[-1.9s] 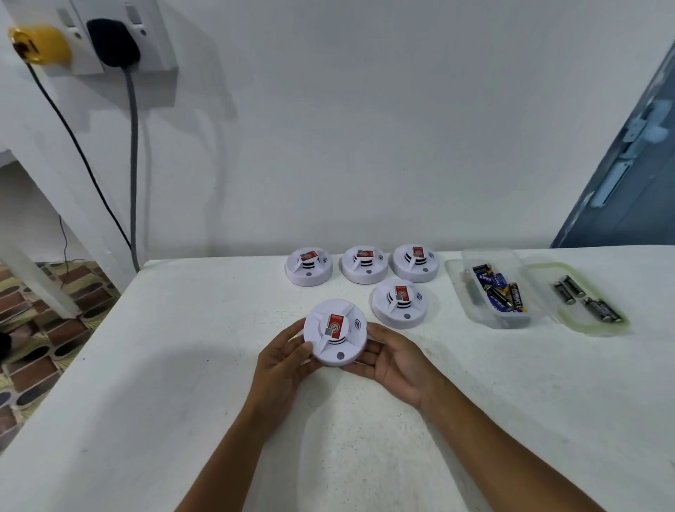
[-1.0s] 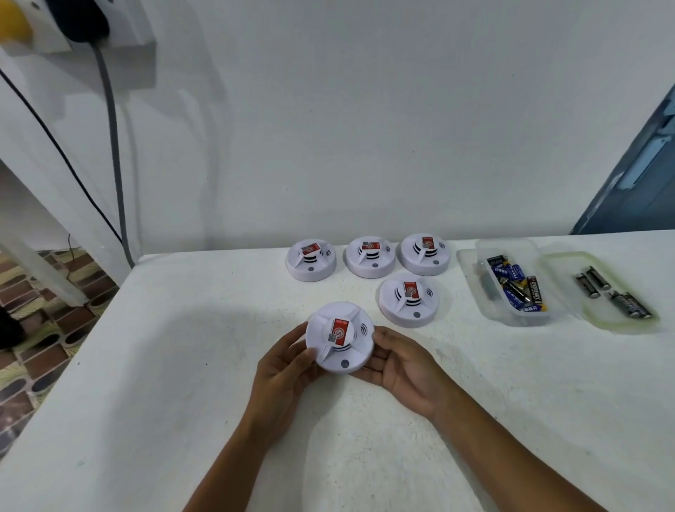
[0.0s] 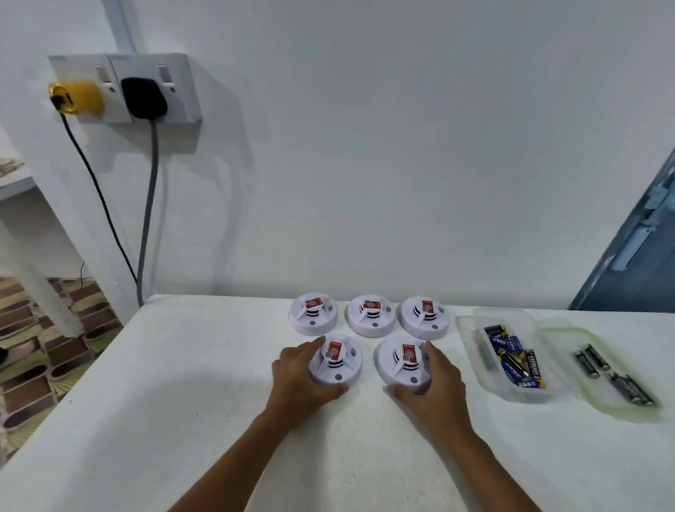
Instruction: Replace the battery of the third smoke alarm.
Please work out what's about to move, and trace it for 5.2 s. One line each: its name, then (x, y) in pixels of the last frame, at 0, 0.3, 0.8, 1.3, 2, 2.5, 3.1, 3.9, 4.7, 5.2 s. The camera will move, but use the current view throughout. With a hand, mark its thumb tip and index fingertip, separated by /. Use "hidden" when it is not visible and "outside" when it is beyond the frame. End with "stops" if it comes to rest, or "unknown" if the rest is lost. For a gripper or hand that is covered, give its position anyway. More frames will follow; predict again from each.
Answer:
white round smoke alarm: (313, 314) (313, 314) (323, 309) (313, 268) (318, 275) (294, 295) (300, 325) (489, 323) (597, 316) (599, 324)
white mounting plate: hidden hidden hidden (315, 263) (324, 269) (344, 319) (339, 423) hidden (382, 423) (382, 423)
black AA battery: hidden hidden hidden hidden hidden (306, 308) (315, 341) (529, 340) (657, 325) (648, 333)
black AA battery: hidden hidden hidden hidden hidden (301, 301) (309, 333) (512, 330) (629, 319) (630, 326)
left hand: (353, 382)/(332, 344) (352, 384)/(326, 338) (342, 317)/(321, 288) (292, 251)/(330, 247) (303, 252)/(339, 252) (271, 274)/(305, 273) (280, 306)/(312, 302) (490, 298)/(503, 302) (587, 294)/(597, 295) (590, 306)/(599, 300)
right hand: (385, 391)/(413, 357) (384, 387)/(416, 351) (369, 317)/(391, 287) (324, 277)/(334, 251) (315, 295)/(327, 249) (342, 351)/(354, 306) (343, 446)/(351, 415) (566, 360)/(568, 347) (641, 331)/(637, 314) (611, 334)/(621, 323)

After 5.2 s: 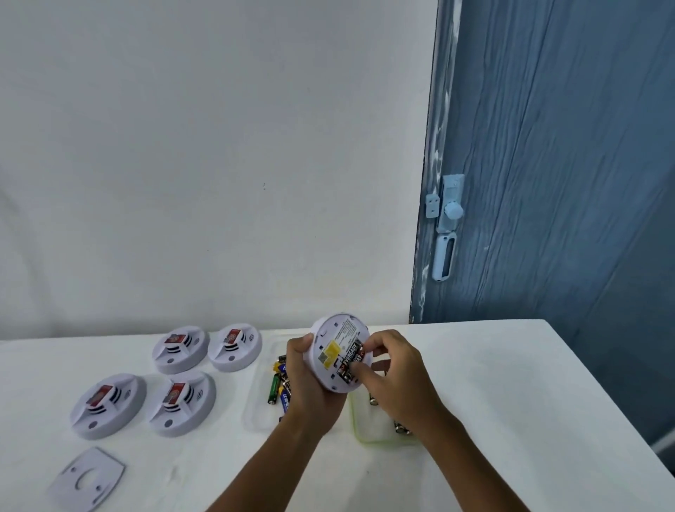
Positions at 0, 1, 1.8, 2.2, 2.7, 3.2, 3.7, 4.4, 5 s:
white round smoke alarm: (340, 353) (319, 336) (321, 337) (327, 334) (327, 330) (299, 333) (241, 348) (218, 341) (225, 329)
black AA battery: (352, 365) (360, 377) (375, 392) stops
black AA battery: (347, 357) (328, 340) (334, 341) (339, 342) (339, 344) (364, 391) stops
left hand: (316, 337)/(354, 325) (298, 321)/(331, 311) (301, 318)/(339, 315) (312, 313)/(345, 317) (311, 307)/(338, 314) (280, 314)/(312, 311) (217, 330)/(253, 321) (199, 320)/(234, 318) (201, 311)/(244, 307)
right hand: (352, 363)/(362, 350) (354, 381)/(351, 373) (328, 347)/(332, 327) (339, 347)/(338, 348) (344, 348)/(331, 333) (359, 372)/(367, 375) (323, 361)/(313, 360) (293, 380)/(286, 380) (290, 334)/(290, 323)

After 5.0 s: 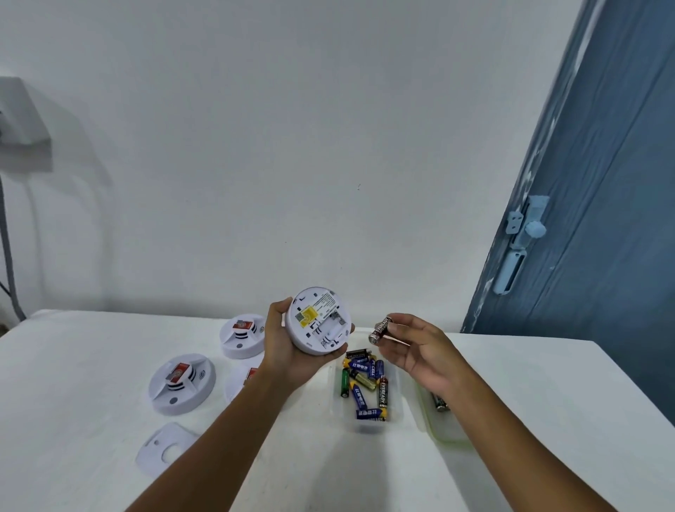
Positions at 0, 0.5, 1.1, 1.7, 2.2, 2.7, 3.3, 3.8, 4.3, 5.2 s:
white round smoke alarm: (319, 320) (318, 324) (323, 321) (319, 318) (314, 319) (308, 336) (307, 337) (300, 333) (303, 333) (322, 327)
black and gold AA battery: (380, 330) (342, 331) (338, 332) (333, 331) (330, 331) (322, 348) (321, 349) (314, 343) (318, 344) hidden
blue and yellow AA battery: (370, 414) (370, 414) (370, 414) (370, 414) (370, 414) (370, 414) (366, 415) (359, 360) (344, 342) (332, 334)
left hand: (300, 300)/(335, 301) (301, 302)/(334, 302) (304, 299)/(336, 297) (300, 297)/(335, 295) (294, 299)/(330, 297) (289, 317)/(323, 316) (288, 317)/(321, 316) (282, 313)/(314, 310) (284, 311)/(315, 308) (304, 307)/(337, 306)
right hand: (384, 331)/(384, 320) (342, 324)/(352, 315) (348, 314)/(342, 310) (346, 319)/(339, 307) (370, 332)/(345, 308) (381, 399)/(371, 399) (380, 400)/(363, 398) (361, 362)/(350, 345) (345, 352)/(340, 332) (320, 348)/(326, 330)

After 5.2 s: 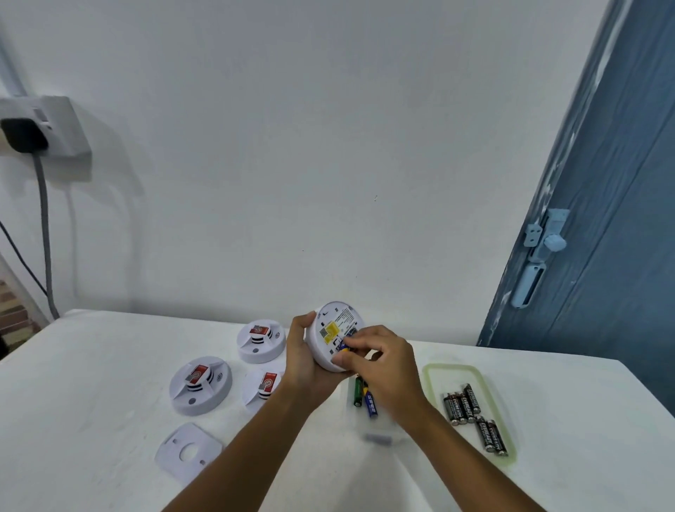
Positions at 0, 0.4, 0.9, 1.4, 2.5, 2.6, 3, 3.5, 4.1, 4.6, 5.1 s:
white round smoke alarm: (336, 335) (337, 333) (336, 335) (335, 335) (336, 340) (337, 340) (302, 354) (106, 432) (61, 457) (47, 464) (62, 461)
white mounting plate: (189, 452) (189, 452) (189, 452) (189, 452) (189, 452) (189, 452) (189, 452) (165, 468) (140, 465) (34, 452) (39, 461)
black and gold AA battery: hidden hidden hidden hidden (347, 356) (349, 357) (315, 371) (126, 444) (78, 468) (53, 490) hidden
blue and yellow AA battery: (347, 342) (349, 338) (349, 339) (348, 339) (345, 347) (347, 348) (311, 362) (89, 449) (8, 483) hidden hidden
left hand: (320, 314)/(352, 314) (319, 314)/(352, 316) (317, 314)/(350, 315) (315, 312)/(351, 315) (312, 316)/(350, 320) (314, 317)/(352, 321) (271, 330)/(317, 330) (73, 417)/(141, 394) (4, 454)/(109, 422) outside/(101, 422) (4, 458)/(104, 422)
right hand: (335, 355)/(341, 337) (337, 348)/(344, 342) (336, 353)/(344, 342) (333, 350)/(344, 341) (358, 348)/(359, 332) (358, 349)/(363, 334) (325, 356)/(330, 343) (200, 450)/(204, 436) (151, 482)/(175, 430) (53, 469)/(85, 425) (52, 478)/(76, 419)

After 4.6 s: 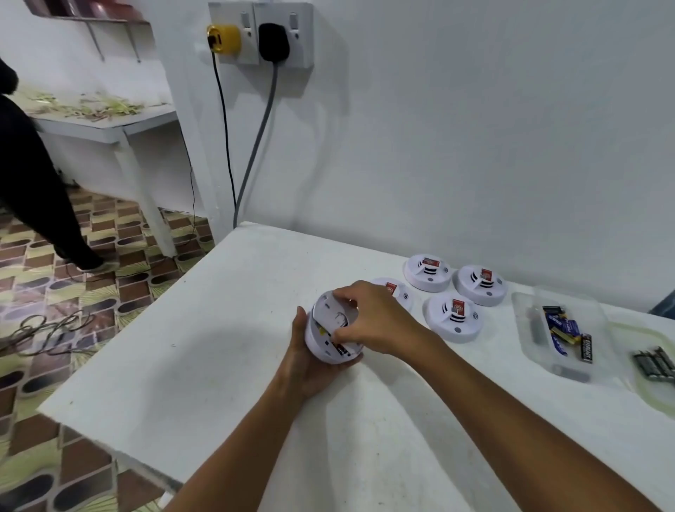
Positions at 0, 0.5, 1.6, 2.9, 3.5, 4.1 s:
white round smoke alarm: (333, 328) (336, 330) (345, 335) (414, 354) stops
white mounting plate: (335, 316) (337, 324) (349, 331) hidden hidden hidden
left hand: (313, 313)/(354, 308) (320, 315)/(357, 308) (336, 318)/(369, 317) (393, 355)/(393, 335) stops
right hand: (332, 334)/(339, 308) (330, 341)/(329, 302) (339, 342)/(344, 303) (406, 379)/(422, 336) stops

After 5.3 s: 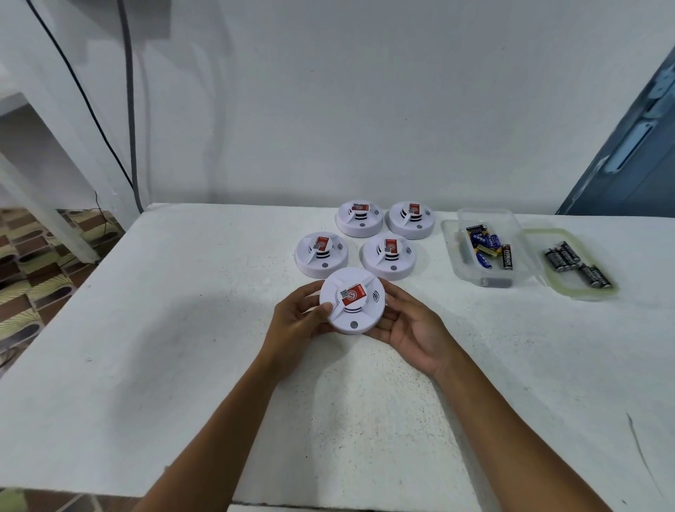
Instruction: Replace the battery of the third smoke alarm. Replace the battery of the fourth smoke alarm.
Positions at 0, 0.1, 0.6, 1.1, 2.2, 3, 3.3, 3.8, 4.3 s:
white round smoke alarm: (352, 300) (352, 300) (352, 300) (352, 300) (347, 300) (348, 300) (331, 255) (295, 194) (303, 215)
left hand: (332, 304)/(330, 285) (334, 303)/(331, 285) (335, 301)/(331, 284) (334, 302)/(331, 286) (327, 300)/(325, 283) (325, 300)/(328, 286) (320, 252)/(308, 229) (303, 213)/(297, 183) (310, 233)/(303, 205)
right hand: (381, 299)/(367, 283) (381, 298)/(367, 283) (381, 299)/(367, 283) (381, 297)/(366, 283) (376, 297)/(360, 283) (376, 298)/(362, 285) (357, 257)/(343, 248) (364, 186)/(357, 176) (354, 231)/(354, 213)

